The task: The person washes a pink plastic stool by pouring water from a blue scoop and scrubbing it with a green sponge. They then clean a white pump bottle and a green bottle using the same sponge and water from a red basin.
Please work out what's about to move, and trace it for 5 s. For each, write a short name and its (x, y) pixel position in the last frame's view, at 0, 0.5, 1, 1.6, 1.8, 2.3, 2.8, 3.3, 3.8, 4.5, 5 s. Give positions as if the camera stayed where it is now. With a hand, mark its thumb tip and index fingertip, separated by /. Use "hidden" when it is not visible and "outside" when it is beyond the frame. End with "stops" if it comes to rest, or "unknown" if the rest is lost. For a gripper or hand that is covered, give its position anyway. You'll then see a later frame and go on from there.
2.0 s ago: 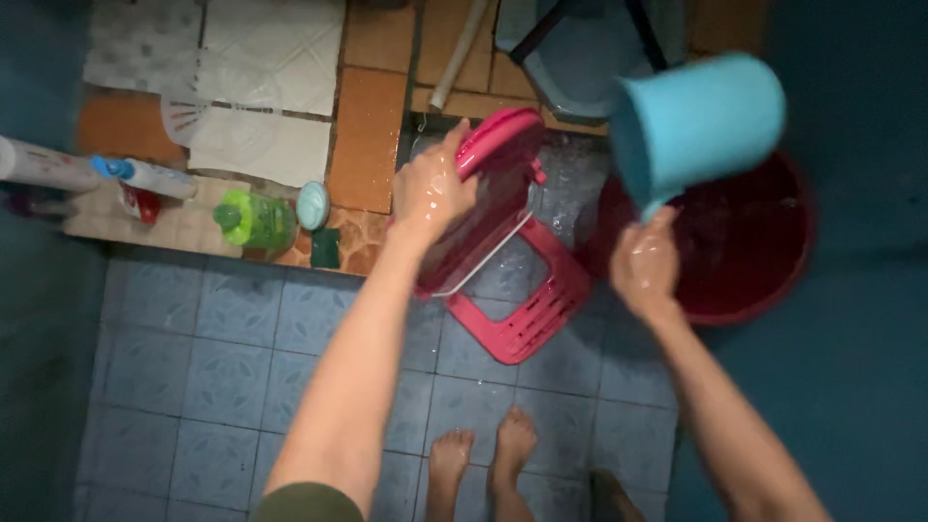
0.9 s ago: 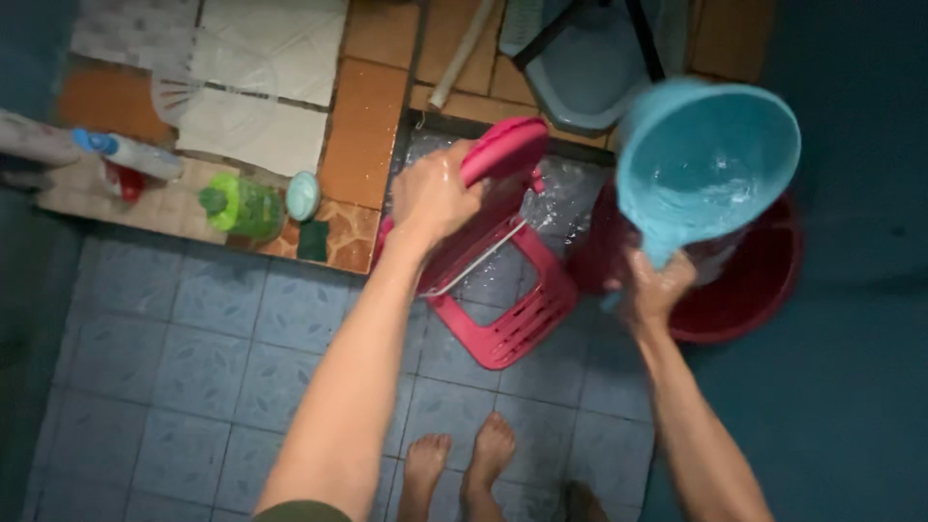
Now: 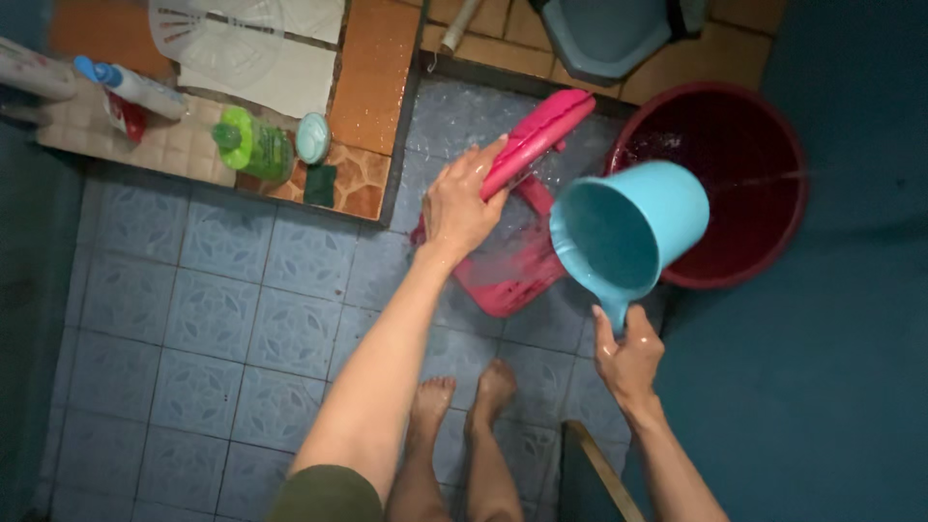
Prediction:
pink folding baby bath seat: (510, 210) (519, 214) (519, 214) (504, 132) (499, 137) (517, 239) (493, 250) (511, 245) (517, 256) (519, 255) (486, 232)
blue plastic water scoop: (628, 229) (737, 231) (752, 197) (676, 216) (660, 188) (712, 185) (606, 191) (585, 110) (524, 74) (650, 209) (693, 179)
left hand: (503, 191)/(502, 135) (503, 196)/(505, 145) (503, 198)/(502, 146) (464, 88)/(443, 59) (466, 98)/(450, 69) (563, 326)/(571, 265) (562, 375)/(571, 290) (516, 266)/(497, 227) (430, 170)/(430, 162) (463, 205)/(453, 201) (493, 202)/(475, 205)
right hand: (598, 310)/(615, 320) (676, 299)/(690, 303) (670, 285)/(692, 276) (647, 239)/(660, 242) (654, 207)/(651, 215) (722, 265)/(718, 266) (641, 267)/(663, 249) (598, 193)/(617, 193) (542, 180)/(547, 172) (628, 228)/(638, 240) (688, 223)/(683, 234)

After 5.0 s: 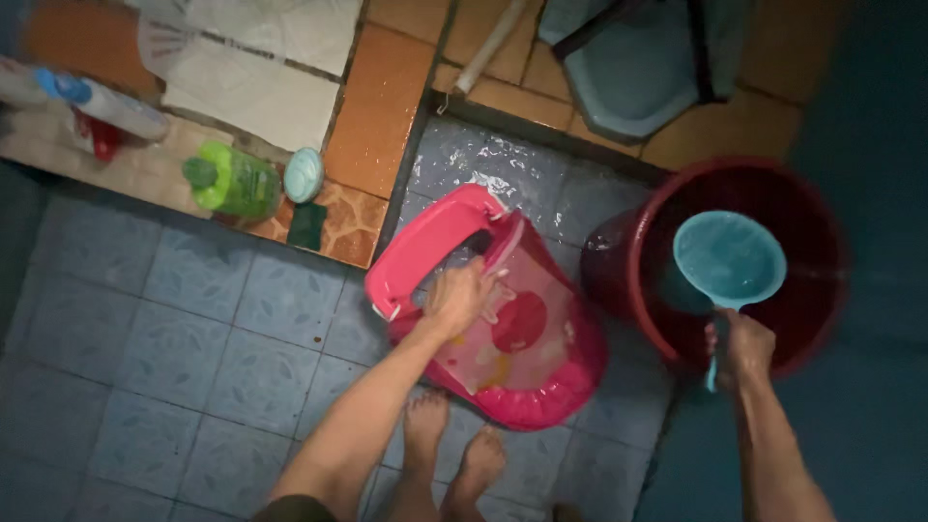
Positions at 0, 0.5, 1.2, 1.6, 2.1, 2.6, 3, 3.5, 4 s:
pink folding baby bath seat: (490, 307) (476, 328) (470, 327) (457, 324) (463, 328) (494, 304) (523, 256) (529, 269) (472, 295)
blue plastic water scoop: (729, 260) (640, 319) (675, 360) (607, 383) (650, 355) (755, 248) (667, 260) (793, 242) (849, 105)
left hand: (501, 274)/(480, 273) (495, 278)/(479, 270) (484, 303)/(467, 285) (482, 310)/(470, 287) (500, 298)/(486, 274) (513, 242)/(489, 246) (535, 210)/(516, 206) (578, 244)/(559, 231) (569, 310)/(573, 281)
right hand: (720, 308)/(714, 320) (641, 428)/(657, 417) (650, 466)/(667, 465) (590, 512)/(602, 504) (588, 484)/(601, 460) (709, 314)/(733, 299) (659, 274)/(657, 280) (733, 302)/(735, 308) (667, 273)/(684, 267)

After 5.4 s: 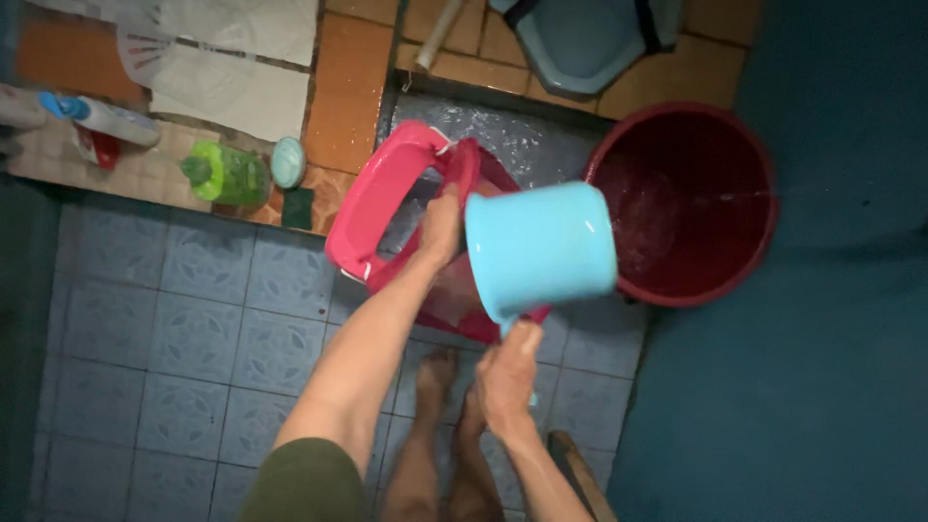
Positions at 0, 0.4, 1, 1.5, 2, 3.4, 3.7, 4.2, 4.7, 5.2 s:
pink folding baby bath seat: (428, 232) (444, 242) (512, 299) (505, 286) (484, 279) (424, 273) (402, 274) (477, 279) (449, 258) (454, 271)
blue plastic water scoop: (539, 249) (653, 272) (635, 245) (630, 242) (678, 239) (629, 270) stops
left hand: (463, 210)/(460, 198) (528, 283)/(514, 236) (475, 282)/(439, 235) (452, 269)/(438, 258) (431, 275)/(417, 258) (302, 328)/(287, 320) (182, 285)/(168, 271) (275, 303)/(257, 304) (412, 301)/(396, 296) (431, 351)/(425, 335)
right hand: (501, 347)/(514, 329) (595, 279)/(611, 281) (608, 297)/(609, 271) (598, 296)/(620, 286) (652, 291)/(651, 283) (553, 309)/(531, 304) (578, 313)/(557, 307) (639, 298)/(660, 312) (478, 297)/(507, 304) (426, 296)/(490, 278)

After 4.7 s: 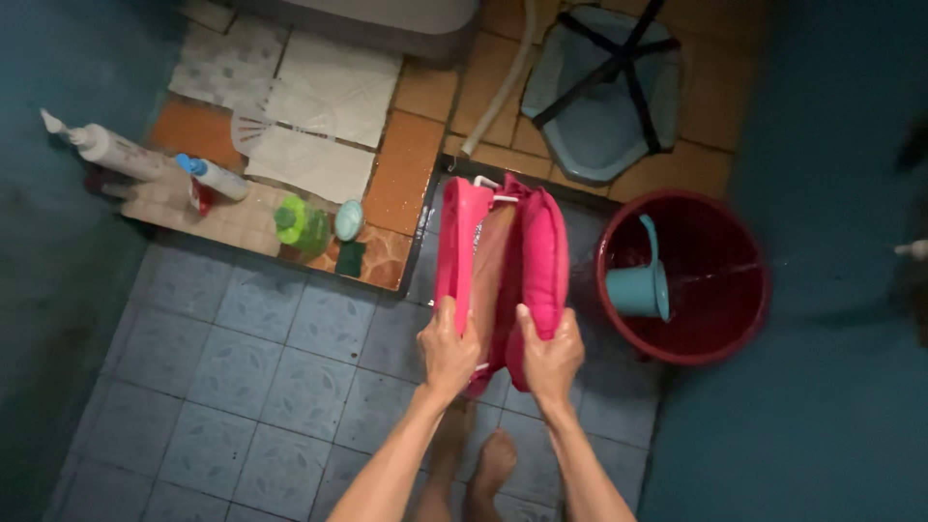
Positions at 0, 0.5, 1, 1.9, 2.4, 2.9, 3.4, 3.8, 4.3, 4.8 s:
pink folding baby bath seat: (500, 278) (505, 286) (514, 307) (504, 311) (474, 334) (459, 282) (448, 305) (486, 314) (468, 311) (462, 316)
left hand: (469, 312)/(457, 308) (483, 351)/(479, 336) (442, 329)/(413, 296) (534, 285)/(434, 236) (483, 315)/(457, 285) (457, 363)/(451, 330) (448, 383)/(441, 354) (475, 369)/(415, 303) (406, 299)/(398, 306) (445, 314)/(427, 286)
right hand: (523, 305)/(544, 316) (485, 300)/(531, 296) (599, 358)/(611, 320) (512, 433)/(530, 374) (443, 457)/(476, 414) (546, 256)/(547, 234) (500, 292)/(500, 265) (490, 329)/(493, 294) (473, 342)/(471, 316) (500, 393)/(477, 334)

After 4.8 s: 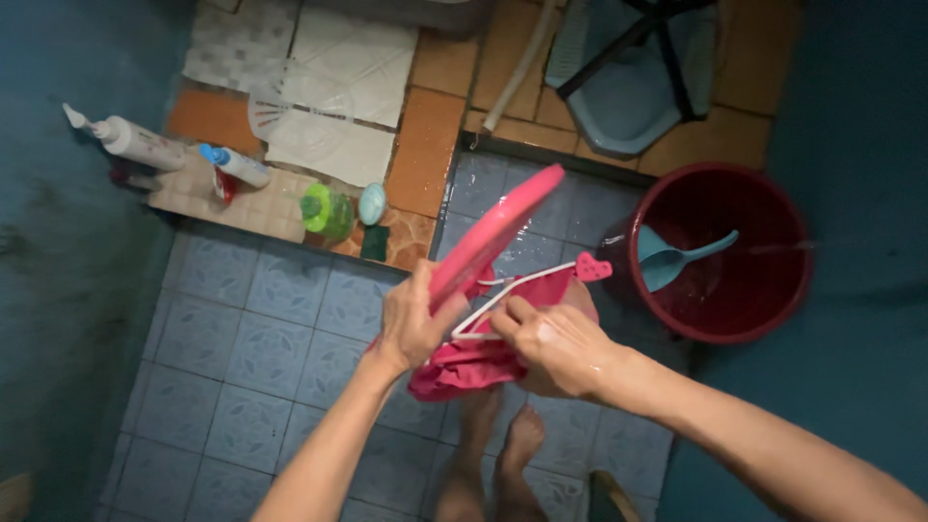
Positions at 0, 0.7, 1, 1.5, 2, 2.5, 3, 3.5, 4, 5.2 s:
pink folding baby bath seat: (486, 297) (488, 269) (466, 271) (425, 270) (392, 249) (346, 241) (391, 228) (500, 212) (515, 213) (550, 238)
blue plastic water scoop: (660, 261) (660, 261) (660, 261) (660, 261) (660, 261) (660, 261) (660, 261) (660, 261) (655, 267) (625, 123)
left hand: (468, 295)/(449, 266) (477, 333)/(473, 255) (484, 316)/(461, 236) (357, 307)/(314, 264) (253, 291)/(245, 279) (248, 290)/(218, 324) (330, 282)/(279, 254) (481, 244)/(447, 228) (499, 232)/(472, 223) (551, 221)/(502, 229)
right hand: (524, 374)/(501, 315) (499, 349)/(507, 294) (522, 306)/(581, 251) (580, 281)/(605, 224) (519, 206)/(506, 210) (472, 190)/(473, 189) (516, 168)/(503, 181) (684, 268)/(704, 246) (693, 305)/(681, 291) (594, 198)/(601, 205)

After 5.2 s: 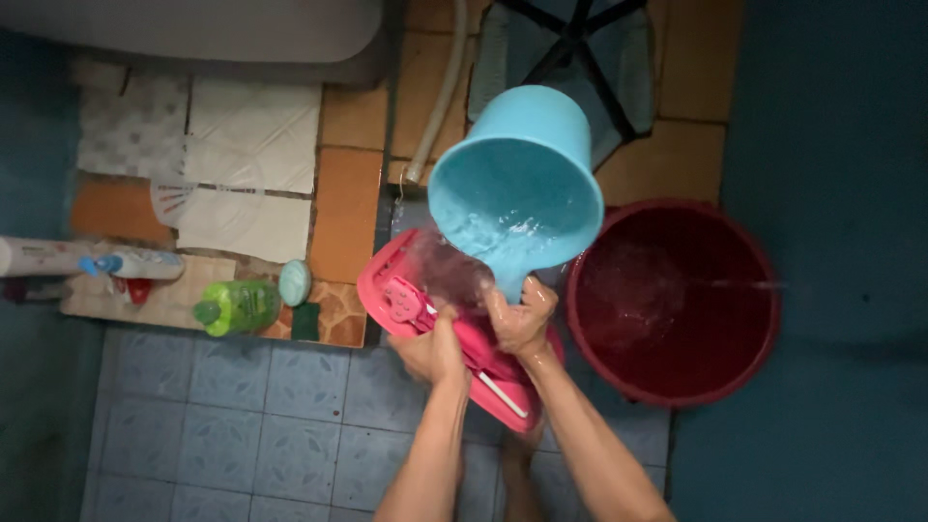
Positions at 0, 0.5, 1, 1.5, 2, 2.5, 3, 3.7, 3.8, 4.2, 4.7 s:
pink folding baby bath seat: (457, 326) (426, 326) (378, 309) (431, 326) (445, 342) (450, 340) (448, 348) (332, 436) (309, 459) (258, 456) (258, 459)
blue plastic water scoop: (518, 186) (575, 279) (471, 283) (675, 295) (619, 295) (619, 295) (619, 295) (619, 295) (619, 295) hidden hidden
dark green sponge: (306, 322) (306, 322) (306, 322) (306, 322) (306, 322) (306, 322) (306, 322) (306, 322) (306, 322) (299, 324) (214, 417)
left hand: (452, 310)/(402, 321) (405, 318)/(371, 346) (425, 293)/(386, 329) (448, 335)/(398, 349) (468, 372)/(426, 350) (474, 366)/(435, 341) (469, 372)/(434, 339) (347, 454)/(312, 445) (325, 471)/(277, 456) (269, 479)/(229, 466) (270, 466)/(228, 452)
right hand: (493, 283)/(503, 289) (564, 366)/(580, 378) (488, 384)/(494, 374) (661, 340)/(680, 341) (449, 333)/(444, 271) (461, 280)/(455, 277) (464, 297)/(460, 282) (356, 313)/(355, 306) (327, 327)/(327, 315) (309, 325)/(305, 310) (270, 412)/(206, 419)

